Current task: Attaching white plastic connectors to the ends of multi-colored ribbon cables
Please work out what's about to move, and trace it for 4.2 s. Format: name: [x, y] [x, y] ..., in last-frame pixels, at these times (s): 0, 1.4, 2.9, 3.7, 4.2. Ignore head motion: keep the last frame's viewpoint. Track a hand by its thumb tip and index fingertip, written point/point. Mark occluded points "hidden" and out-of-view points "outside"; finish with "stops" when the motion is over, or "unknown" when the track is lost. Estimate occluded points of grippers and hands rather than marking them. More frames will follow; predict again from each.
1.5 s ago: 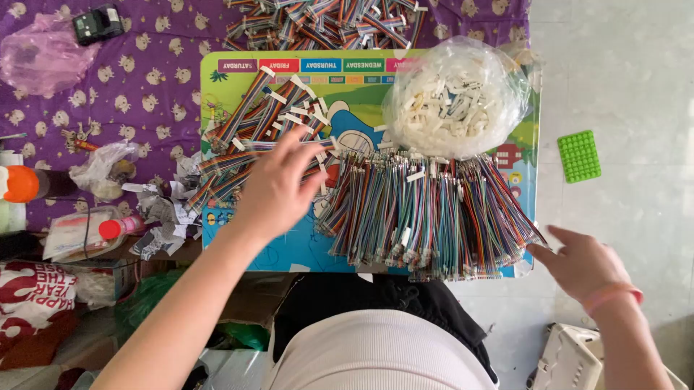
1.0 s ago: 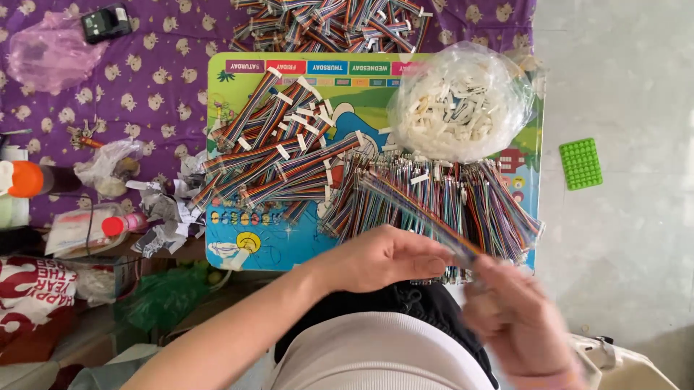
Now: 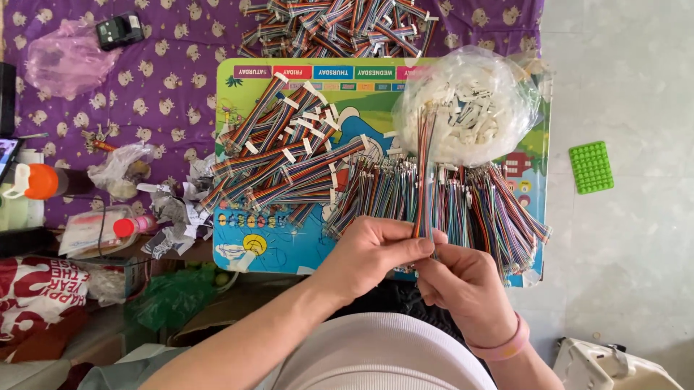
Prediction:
multi-colored ribbon cable: [424, 190] [390, 269] [385, 268] [381, 265] [404, 207]
left hand: [433, 246]/[444, 244] [427, 235]/[392, 254] [422, 239]/[415, 255] [420, 228]/[407, 250] [409, 216]/[408, 235]
right hand: [420, 257]/[434, 291] [426, 206]/[418, 210] [437, 209]/[434, 228] [411, 205]/[405, 213] [424, 194]/[406, 211]

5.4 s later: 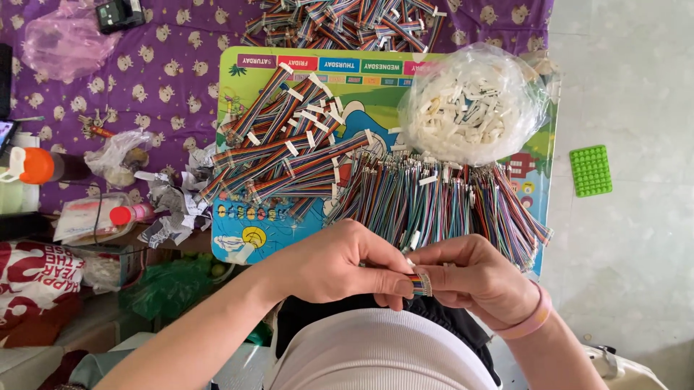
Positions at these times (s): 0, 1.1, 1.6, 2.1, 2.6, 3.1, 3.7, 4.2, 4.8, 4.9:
multi-colored ribbon cable: [369, 282] [346, 273] [347, 274] [397, 262] [394, 271] [384, 255] [343, 245] [319, 227] [334, 157] [325, 164]
white plastic connector: [411, 263] [422, 266] [416, 266] [414, 258] [407, 269] [407, 254] [414, 243] [417, 243] [353, 138] [358, 138]
left hand: [414, 290]/[412, 303] [408, 276]/[390, 291] [401, 279]/[380, 290] [403, 269]/[393, 287] [393, 274]/[373, 298] [393, 260]/[369, 275] [403, 264]/[393, 240] [396, 250]/[389, 255] [342, 173]/[338, 140] [362, 186]/[363, 155]
right hand: [421, 274]/[400, 266] [433, 269]/[418, 261] [423, 271]/[412, 261] [416, 263]/[414, 255] [405, 275]/[403, 273] [408, 261]/[409, 259] [417, 246]/[414, 246] [417, 246]/[413, 244] [555, 218]/[555, 228] [546, 229]/[546, 245]

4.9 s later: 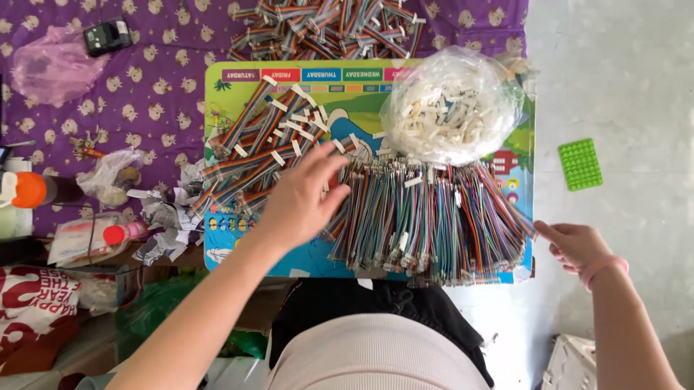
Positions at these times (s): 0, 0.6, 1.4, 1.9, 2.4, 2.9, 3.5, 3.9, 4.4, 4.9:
multi-colored ribbon cable: [507, 204] [447, 217] [390, 208] [372, 265] [373, 270] [365, 272] [362, 275] [344, 248] [342, 281] [337, 285]
white plastic connector: hidden hidden hidden hidden hidden hidden hidden [400, 212] [398, 248] [404, 256]
left hand: [348, 190]/[348, 161] [440, 250]/[445, 259] [412, 229]/[419, 240] [422, 222]/[418, 238] [416, 229]/[414, 240] [413, 225]/[401, 240] [420, 224]/[415, 246] [387, 207]/[396, 215] [398, 267]/[393, 281] [398, 281]/[380, 294]
right hand: [534, 224]/[536, 240] [451, 264]/[453, 274] [399, 272]/[405, 293] [432, 204]/[409, 200] [424, 202]/[414, 212] [421, 200]/[403, 214] [418, 202]/[405, 207] [423, 229]/[410, 202] [412, 248]/[405, 241] [411, 266]/[401, 258]

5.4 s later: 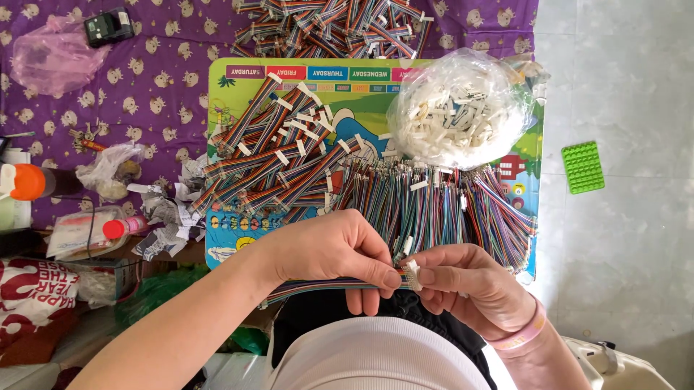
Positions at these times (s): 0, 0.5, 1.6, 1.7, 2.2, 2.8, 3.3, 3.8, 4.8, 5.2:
multi-colored ribbon cable: [338, 285] [336, 280] [335, 278] [335, 278] [338, 280] [345, 270] [399, 265] [393, 260] [386, 246] [385, 243]
white plastic connector: [414, 273] [413, 270] [414, 266] [414, 267] [404, 268] [414, 266] [423, 261] [413, 257] [411, 247] [411, 242]
left hand: [404, 284]/[387, 301] [401, 284]/[383, 295] [401, 280]/[377, 288] [401, 279]/[380, 290] [396, 279]/[381, 292] [398, 252]/[388, 275] [399, 264]/[381, 282] [402, 256]/[387, 276] [391, 254]/[363, 265] [393, 253]/[372, 261]
right hand: [422, 277]/[408, 267] [422, 275]/[407, 267] [422, 269]/[414, 263] [419, 273]/[411, 268] [403, 279]/[400, 275] [410, 273]/[402, 270] [421, 265]/[411, 261] [410, 265]/[409, 262] [410, 256]/[411, 253] [411, 251]/[410, 245]

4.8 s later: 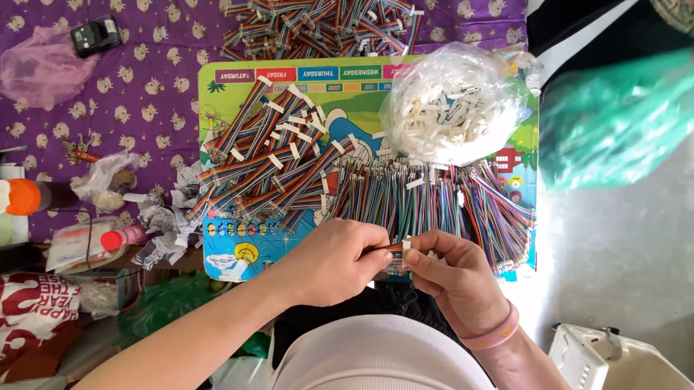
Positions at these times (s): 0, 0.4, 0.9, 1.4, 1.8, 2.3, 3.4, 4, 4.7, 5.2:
multi-colored ribbon cable: [382, 250] [380, 248] [384, 245] [324, 180] [316, 195] [278, 215] stops
multi-colored ribbon cable: hidden hidden hidden hidden [499, 199] [495, 201] [392, 188] [369, 258] [361, 263] [353, 266]
white plastic connector: [407, 249] [406, 244] [404, 243] [341, 174] [331, 178] [319, 183] stops
left hand: [388, 256]/[360, 268] [390, 255]/[369, 264] [392, 249]/[378, 273] [321, 191]/[324, 201] [343, 197]/[344, 181] [416, 241]/[419, 240] [400, 171]/[413, 183] [415, 212]/[406, 233] [410, 221]/[404, 237] [402, 222]/[395, 237]
right hand: [408, 257]/[409, 253] [409, 252]/[407, 245] [408, 250]/[404, 243] [484, 216]/[469, 208] [524, 221]/[523, 223] [515, 230]/[519, 241] [404, 251]/[438, 270] [417, 189]/[401, 199] [417, 191]/[432, 232] [421, 195]/[432, 240]

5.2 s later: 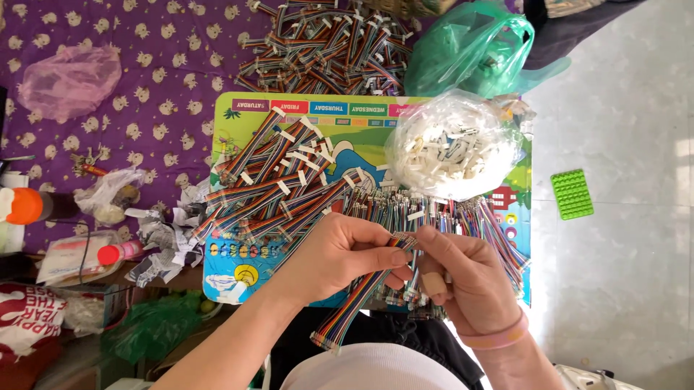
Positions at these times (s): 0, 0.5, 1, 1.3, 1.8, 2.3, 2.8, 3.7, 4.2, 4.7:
multi-colored ribbon cable: [356, 297] [349, 306] [344, 310] [330, 288] [345, 311] [333, 303] [331, 297] [333, 306] [375, 296] [378, 298]
white plastic connector: hidden hidden hidden [397, 245] [396, 276] [403, 285] [403, 287] [400, 290] [399, 282] [398, 284]
left hand: [405, 257]/[398, 271] [405, 269]/[386, 287] [408, 261]/[409, 279] [380, 246]/[385, 258] [397, 294]/[397, 309] [393, 301]/[380, 315] [393, 297]/[374, 311] [392, 306]/[370, 315] [396, 292]/[381, 309] [391, 292]/[371, 314]
right hand: [423, 231]/[432, 275] [412, 242]/[395, 258] [407, 239]/[391, 242] [439, 249]/[406, 233] [407, 285]/[395, 266] [410, 287]/[401, 281] [412, 288]/[401, 281] [407, 293]/[401, 287] [404, 287]/[402, 284] [398, 290]/[399, 287]

